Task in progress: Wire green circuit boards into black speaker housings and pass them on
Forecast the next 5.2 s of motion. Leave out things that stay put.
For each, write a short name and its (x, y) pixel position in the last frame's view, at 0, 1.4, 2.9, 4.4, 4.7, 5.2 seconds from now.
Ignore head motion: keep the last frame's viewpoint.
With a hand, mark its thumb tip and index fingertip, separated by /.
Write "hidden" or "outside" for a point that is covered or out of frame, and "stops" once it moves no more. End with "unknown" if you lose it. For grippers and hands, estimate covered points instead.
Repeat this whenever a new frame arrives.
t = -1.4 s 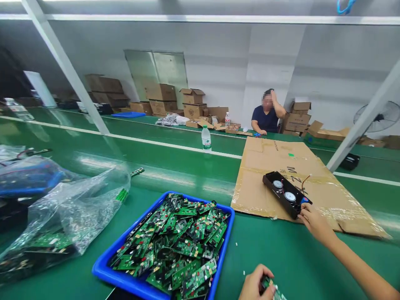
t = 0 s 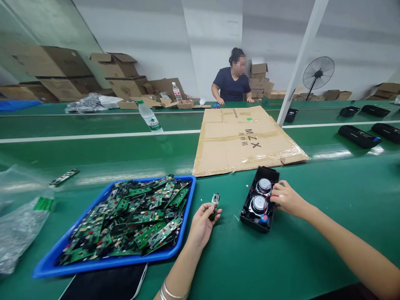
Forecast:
green circuit board: (214, 206) (210, 207) (214, 212) (250, 197) stops
left hand: (216, 206)/(211, 207) (216, 218)/(213, 203) (215, 218)/(219, 207) (251, 203)/(254, 193) stops
right hand: (272, 206)/(274, 203) (234, 193)/(231, 188) (221, 208)/(216, 212) (265, 198)/(262, 199) (262, 203)/(260, 200) (261, 202)/(258, 204)

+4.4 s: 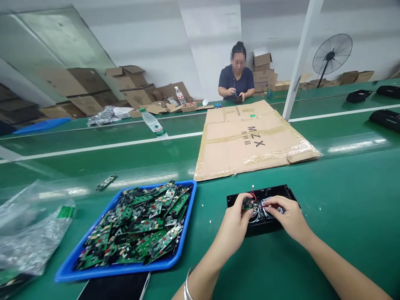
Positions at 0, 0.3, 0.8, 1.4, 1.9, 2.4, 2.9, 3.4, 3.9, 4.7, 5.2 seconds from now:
green circuit board: (249, 205) (251, 206) (253, 206) (256, 208) (258, 209) (259, 210) (258, 210) (246, 206) (251, 208) (257, 211) (258, 211)
left hand: (251, 211)/(255, 200) (250, 212)/(255, 199) (250, 212)/(254, 198) (252, 215)/(259, 201) (252, 217)/(262, 206) (254, 217)/(264, 209) (252, 216)/(263, 212) (247, 210)/(248, 199) (252, 214)/(256, 202) (253, 215)/(262, 209) (255, 216)/(264, 210)
right hand: (267, 205)/(264, 206) (263, 211)/(262, 206) (262, 210)/(260, 211) (261, 212)/(260, 215) (261, 213)/(260, 218) (261, 213)/(262, 219) (260, 215)/(260, 214) (268, 204)/(268, 202) (262, 213)/(260, 216) (261, 214)/(260, 211) (261, 214)/(260, 210)

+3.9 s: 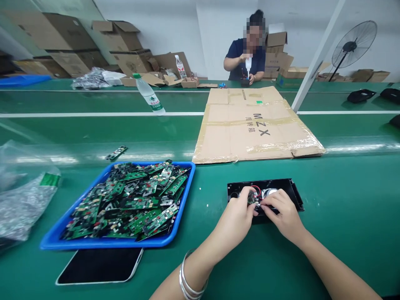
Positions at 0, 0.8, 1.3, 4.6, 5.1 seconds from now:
green circuit board: (116, 153) (116, 153) (116, 153) (120, 141) (219, 178)
left hand: (253, 204)/(258, 193) (256, 205)/(265, 200) (257, 206)/(267, 201) (124, 143)/(125, 148) (218, 180)/(222, 179)

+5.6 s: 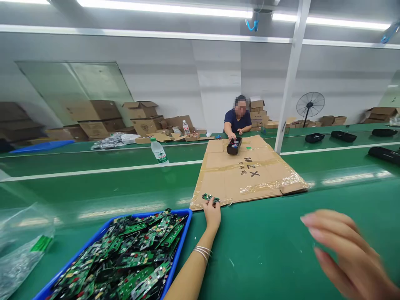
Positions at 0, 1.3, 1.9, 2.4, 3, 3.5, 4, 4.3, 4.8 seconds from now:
green circuit board: (211, 199) (212, 201) (190, 190) (134, 208) (113, 211) (85, 223) (83, 225) (110, 214) (168, 195)
black speaker housing: (234, 146) (233, 154) (226, 186) (231, 187) (231, 187) (231, 187) (231, 187) (237, 189) (263, 230)
left hand: (217, 201)/(215, 196) (216, 206)/(218, 199) (188, 193)/(190, 194) (125, 208)/(134, 208) (100, 210)/(114, 216) (74, 223)/(85, 229) (72, 223)/(76, 239) (100, 213)/(103, 228) (165, 196)/(164, 201)
right hand: (316, 249)/(312, 236) (230, 164)/(232, 162) (234, 201)/(230, 199) outside/(159, 277) outside (207, 254)/(204, 237) (224, 202)/(221, 202) (246, 180)/(239, 183) (266, 240)/(270, 241)

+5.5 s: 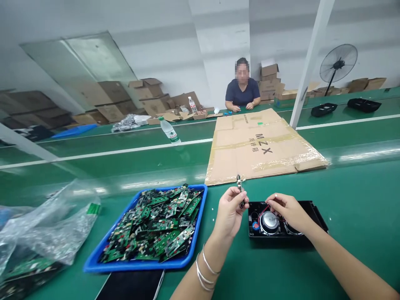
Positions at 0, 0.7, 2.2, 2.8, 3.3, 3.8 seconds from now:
green circuit board: (240, 191) (243, 190) (259, 198) (259, 198) (261, 196) (257, 203)
left hand: (248, 193)/(239, 195) (244, 191)/(251, 184) (259, 201)/(263, 195) (258, 203)/(262, 197) (261, 206)/(264, 195) (258, 210)/(261, 201)
right hand: (267, 201)/(265, 205) (264, 196)/(260, 194) (260, 201)/(261, 210) (260, 202)/(261, 211) (262, 202)/(262, 212) (263, 201)/(264, 209)

